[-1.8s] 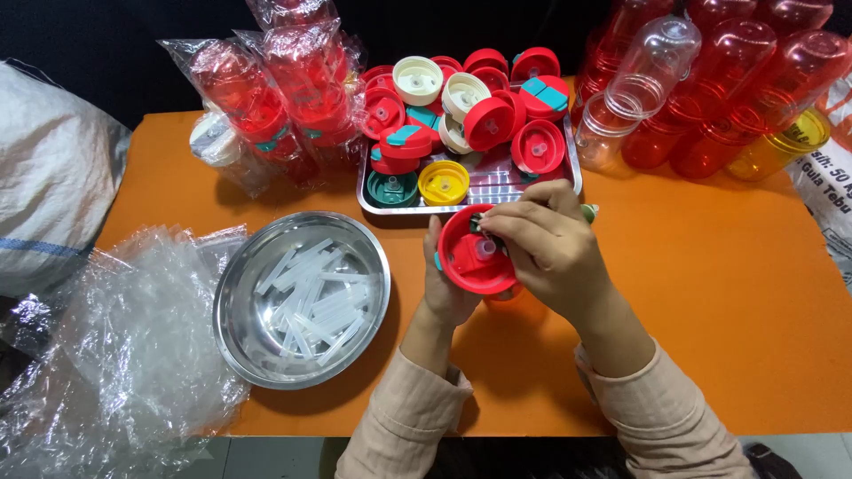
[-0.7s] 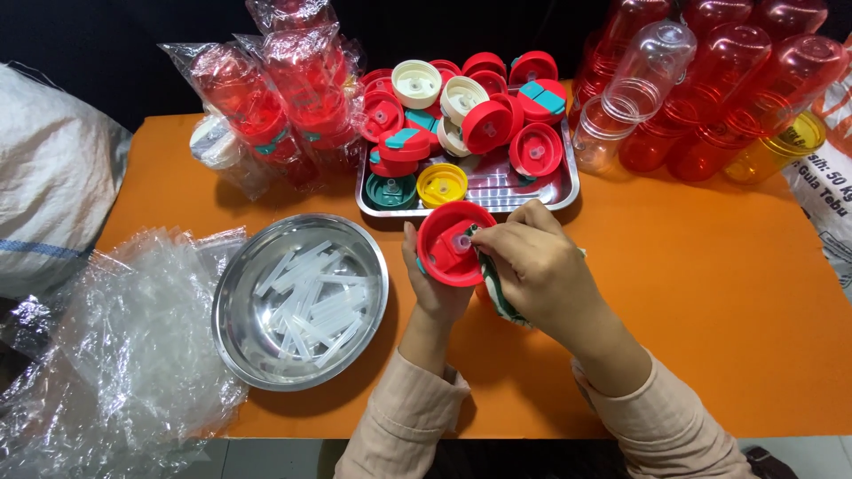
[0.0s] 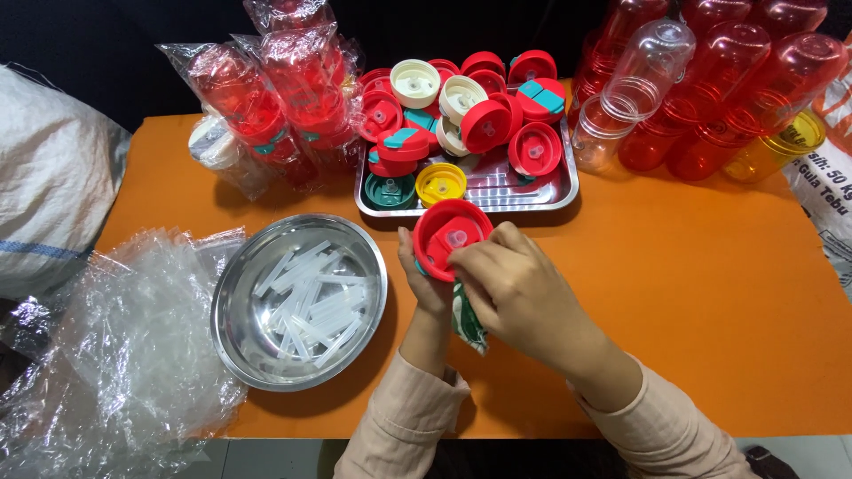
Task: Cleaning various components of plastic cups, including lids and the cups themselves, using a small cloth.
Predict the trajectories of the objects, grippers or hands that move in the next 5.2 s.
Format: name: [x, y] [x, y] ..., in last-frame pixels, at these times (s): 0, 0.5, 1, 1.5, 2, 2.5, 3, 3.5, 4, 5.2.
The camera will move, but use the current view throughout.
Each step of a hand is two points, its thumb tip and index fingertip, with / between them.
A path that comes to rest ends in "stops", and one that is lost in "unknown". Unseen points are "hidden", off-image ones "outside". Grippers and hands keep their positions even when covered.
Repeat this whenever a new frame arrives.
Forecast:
red lid with teal flap: [451, 238] [449, 243] [448, 242] [453, 243] [457, 240] [462, 246] [476, 272] [478, 279] [463, 252] [446, 227]
green patterned cloth: [467, 314] [487, 245] [461, 263] [468, 270] [453, 255] [455, 242] [474, 236] [474, 249] [494, 234] [464, 263]
left hand: [398, 229]/[438, 217] [394, 229]/[431, 233] [390, 230]/[433, 229] [399, 226]/[441, 230] [408, 223]/[439, 208] [419, 234]/[459, 211] [416, 234]/[496, 223] [433, 225]/[502, 230] [411, 228]/[465, 220] [393, 236]/[442, 190]
right hand: [459, 272]/[451, 265] [494, 266]/[472, 264] [477, 266]/[472, 271] [469, 272]/[471, 279] [474, 268]/[462, 264] [471, 254]/[462, 250] [492, 252]/[478, 252] [503, 257]/[473, 260] [531, 245]/[497, 241] [459, 274]/[465, 255]

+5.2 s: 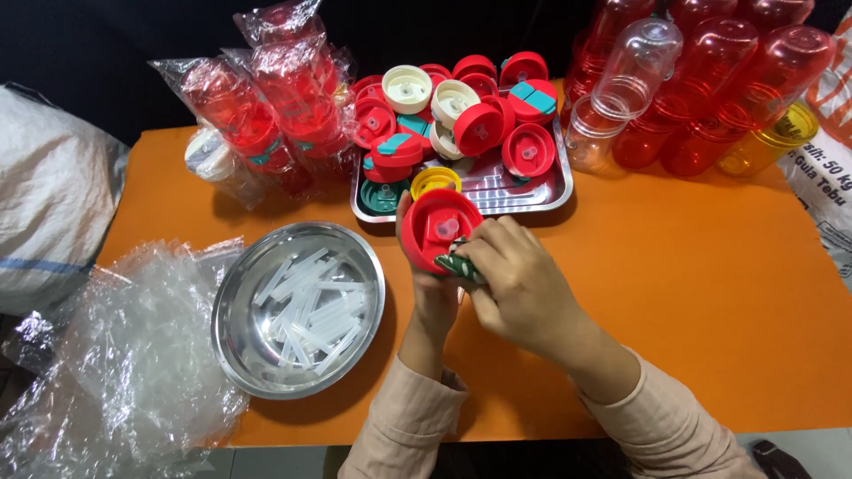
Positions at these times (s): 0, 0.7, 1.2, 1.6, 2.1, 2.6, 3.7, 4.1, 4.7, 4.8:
red lid with teal flap: [442, 230] [454, 246] [450, 229] [451, 238] [456, 232] [465, 234] [453, 235] [449, 245] [462, 251] [459, 248]
green patterned cloth: [461, 266] [465, 293] [475, 266] [468, 281] [482, 269] [484, 275] [465, 277] [480, 275] [494, 226] [486, 225]
left hand: [389, 241]/[438, 193] [411, 260]/[453, 202] [410, 255]/[420, 194] [391, 243]/[446, 209] [414, 243]/[442, 201] [406, 241]/[480, 219] [419, 256]/[436, 198] [395, 236]/[429, 208] [416, 232]/[456, 213] [411, 231]/[464, 215]
right hand: [456, 277]/[461, 258] [457, 305]/[467, 290] [504, 278]/[468, 264] [481, 299]/[458, 277] [468, 294]/[476, 265] [486, 287]/[484, 271] [475, 286]/[458, 268] [480, 300]/[474, 269] [478, 249]/[478, 227] [488, 242]/[469, 215]

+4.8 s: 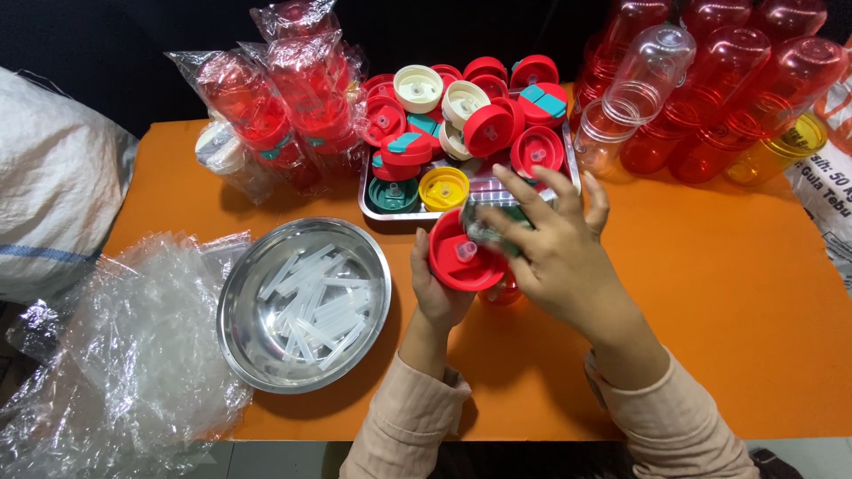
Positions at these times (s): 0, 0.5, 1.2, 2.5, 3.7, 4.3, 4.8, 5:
red lid with teal flap: [467, 249] [449, 246] [441, 240] [487, 273] [417, 239] [401, 241] [437, 246] [442, 248]
green patterned cloth: [495, 226] [493, 240] [462, 273] [499, 238] [561, 280] stops
short clear straw: [460, 284] [460, 284] [460, 284] [460, 284] [460, 284] [473, 265] [486, 245] [481, 257]
left hand: [420, 231]/[473, 216] [402, 234]/[438, 216] [391, 222]/[432, 210] [443, 255]/[482, 221] [374, 229]/[397, 201] [358, 233]/[385, 203] [396, 236]/[422, 210] [408, 236]/[430, 210]
right hand: [498, 244]/[479, 216] [499, 257]/[488, 246] [466, 293]/[460, 281] [494, 252]/[481, 241] [448, 355]/[435, 329] [465, 348]/[461, 336] [485, 252]/[484, 243] [484, 263]/[483, 260]

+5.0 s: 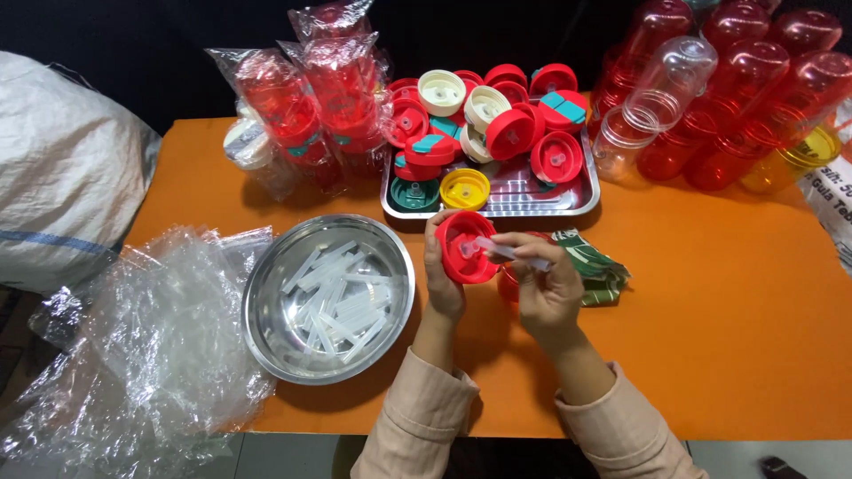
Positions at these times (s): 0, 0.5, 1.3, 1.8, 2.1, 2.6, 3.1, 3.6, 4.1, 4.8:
red lid with teal flap: [467, 247] [466, 251] [474, 260] [472, 259] [456, 249] [518, 254] [614, 221] [556, 252] [523, 256] [528, 252]
translucent red cup: [514, 279] [514, 279] [514, 279] [514, 279] [514, 279] [536, 292] [538, 265] [526, 264] [526, 279] [526, 299]
short clear straw: [513, 254] [503, 267] [521, 257] [515, 261] [442, 237] [510, 225] [561, 211] [521, 263] hidden hidden
left hand: [436, 235]/[456, 210] [441, 241]/[453, 212] [460, 259]/[472, 223] [436, 254]/[465, 222] [412, 230]/[472, 214] [462, 243]/[503, 243] [556, 302]/[519, 235] [547, 292]/[519, 236] [537, 294]/[513, 239] [530, 285]/[521, 248]
right hand: [515, 260]/[513, 257] [504, 271]/[501, 267] [529, 252]/[527, 250] [518, 257]/[519, 250] [529, 292]/[563, 232] [490, 292]/[575, 221] [580, 242]/[645, 166] [537, 277]/[544, 218] [502, 282]/[501, 238] [516, 263]/[518, 242]

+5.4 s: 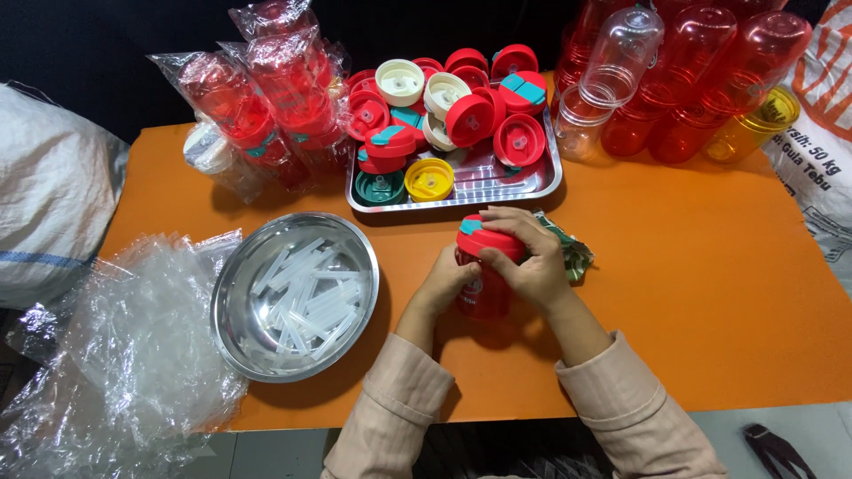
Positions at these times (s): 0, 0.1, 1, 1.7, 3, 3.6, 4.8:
red lid with teal flap: [490, 238] [487, 239] [489, 241] [480, 237] [475, 243] [475, 239] [467, 245]
translucent red cup: [483, 286] [479, 287] [480, 290] [477, 281] [474, 289] [477, 285] [470, 267]
left hand: [487, 267]/[494, 244] [475, 264]/[491, 245] [434, 240]/[497, 238] [440, 252]/[457, 216] [414, 249]/[445, 198] [434, 262]/[445, 209] [340, 344]/[347, 319]
right hand: [479, 251]/[483, 227] [473, 248]/[480, 228] [494, 245]/[494, 234] [480, 255]/[479, 233] [477, 267]/[482, 216] [470, 263]/[486, 213] [434, 310]/[433, 294]

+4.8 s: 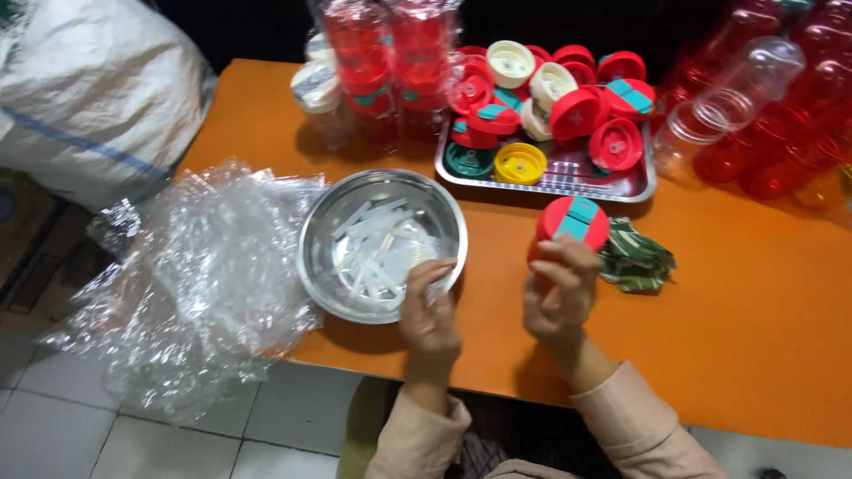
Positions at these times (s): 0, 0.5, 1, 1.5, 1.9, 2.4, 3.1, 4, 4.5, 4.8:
clear plastic bag: hidden hidden [225, 258] [228, 272] [335, 315] [521, 223] [207, 259] [205, 261] hidden hidden
clear plastic bag: hidden hidden hidden hidden [219, 272] [206, 287] [170, 431] [365, 317] [485, 304] [508, 324]
left hand: [444, 292]/[450, 270] [236, 309]/[225, 304] [224, 310]/[213, 306] [223, 333]/[229, 322] [233, 311]/[233, 318] [197, 312]/[203, 310] [145, 393]/[182, 393] [373, 295]/[351, 307] [428, 300]/[416, 311] [451, 310]/[451, 307]
right hand: [528, 281]/[531, 266] [275, 339]/[249, 324] [282, 332]/[266, 307] [295, 355]/[269, 346] [377, 340]/[353, 326] [552, 302]/[534, 275] [265, 332]/[241, 313] [349, 388]/[367, 286] [565, 281]/[565, 273] [600, 287]/[598, 282]

